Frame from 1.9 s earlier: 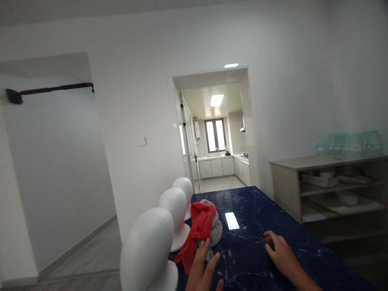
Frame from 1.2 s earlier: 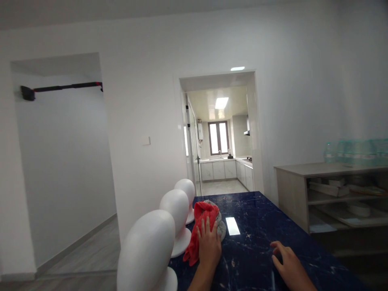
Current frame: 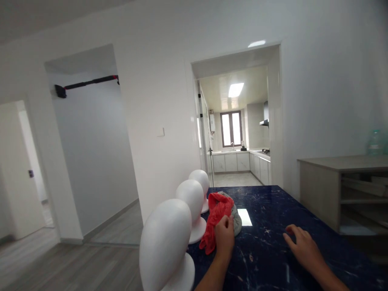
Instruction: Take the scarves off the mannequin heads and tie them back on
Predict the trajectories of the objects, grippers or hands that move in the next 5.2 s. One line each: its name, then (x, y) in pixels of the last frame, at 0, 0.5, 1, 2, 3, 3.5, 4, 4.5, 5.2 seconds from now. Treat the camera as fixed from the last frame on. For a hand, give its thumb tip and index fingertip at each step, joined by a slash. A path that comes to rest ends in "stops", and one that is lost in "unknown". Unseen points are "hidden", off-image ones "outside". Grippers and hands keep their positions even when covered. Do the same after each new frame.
white foam mannequin head: (166, 245) (166, 245) (166, 245) (166, 245) (166, 245) (220, 241) (271, 221) (271, 221) (296, 239)
coral red scarf: (216, 216) (216, 216) (216, 216) (216, 216) (216, 216) (218, 210) (220, 205) (221, 201) (216, 198)
left hand: (233, 217)/(234, 229) (254, 245)/(251, 247) (255, 247)/(247, 251) (257, 252)/(250, 253) unknown
right hand: (285, 233)/(286, 233) (286, 233)/(286, 234) (284, 235)/(285, 236) (287, 236)/(285, 236) (230, 266)/(222, 241) (224, 254)/(225, 234) (267, 243)/(273, 221) (268, 247)/(271, 224) (345, 229)/(347, 211)

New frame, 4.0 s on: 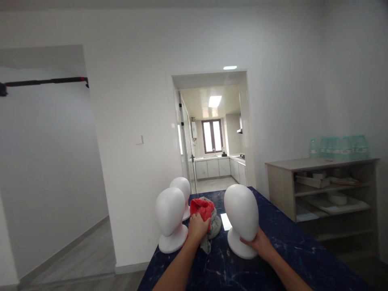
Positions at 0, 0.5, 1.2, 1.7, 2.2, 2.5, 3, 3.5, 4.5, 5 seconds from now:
white foam mannequin head: (241, 217) (240, 216) (251, 218) stops
coral red scarf: (201, 210) (201, 207) (195, 202) (213, 231) (231, 232) (208, 210) (245, 180) (260, 218) (233, 239) (225, 245)
right hand: (241, 238)/(246, 219) (242, 241)/(244, 221) (290, 215)/(292, 201) (222, 205)/(221, 175) (244, 212)/(235, 223) (266, 212)/(267, 221) (269, 211)/(260, 203) (263, 226)/(241, 207) unknown

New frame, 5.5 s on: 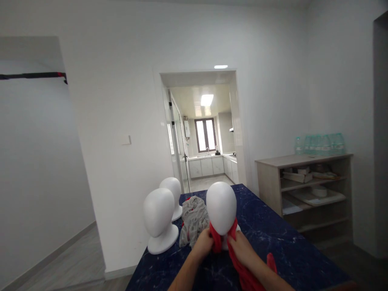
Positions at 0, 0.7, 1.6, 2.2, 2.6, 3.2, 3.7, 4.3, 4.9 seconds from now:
coral red scarf: (230, 242) (226, 245) (224, 246) (220, 238) (217, 240) (223, 245) (225, 243) (227, 237) (231, 234)
left hand: (219, 242)/(225, 237) (222, 245)/(226, 239) (218, 249)/(221, 243) (210, 238)/(219, 232) unknown
right hand: (229, 234)/(225, 235) (225, 242)/(223, 241) (219, 241)/(218, 236) (230, 245)/(223, 239) (228, 245)/(225, 244) (231, 242)/(224, 230) (230, 240)/(226, 231) (239, 246)/(235, 229) (265, 244)/(260, 247)

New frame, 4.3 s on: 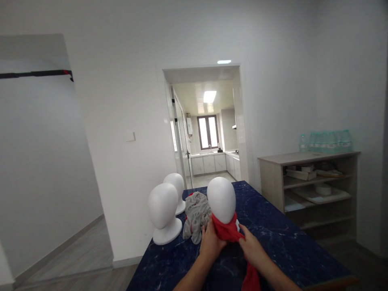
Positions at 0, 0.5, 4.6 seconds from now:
white foam mannequin head: (222, 203) (222, 203) (243, 177)
coral red scarf: (229, 231) (233, 228) (250, 197)
right hand: (240, 240)/(236, 223) (266, 238)/(261, 241) (260, 248)/(259, 239)

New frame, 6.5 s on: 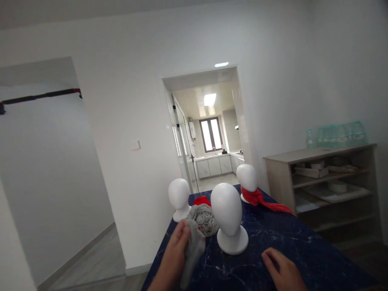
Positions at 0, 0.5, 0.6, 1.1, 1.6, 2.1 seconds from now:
gray scarf: (198, 233) (231, 261) (245, 265) (223, 228) (233, 221) (247, 193)
left hand: (192, 225)/(194, 223) outside/(234, 241) outside/(238, 267) (185, 218)/(188, 222) (237, 193)/(235, 197) (183, 157)/(178, 161)
right hand: (260, 254)/(259, 261) (252, 288)/(240, 279) (268, 274)/(255, 266) (301, 235)/(298, 238) (201, 253)/(203, 225) (252, 201)/(256, 203)

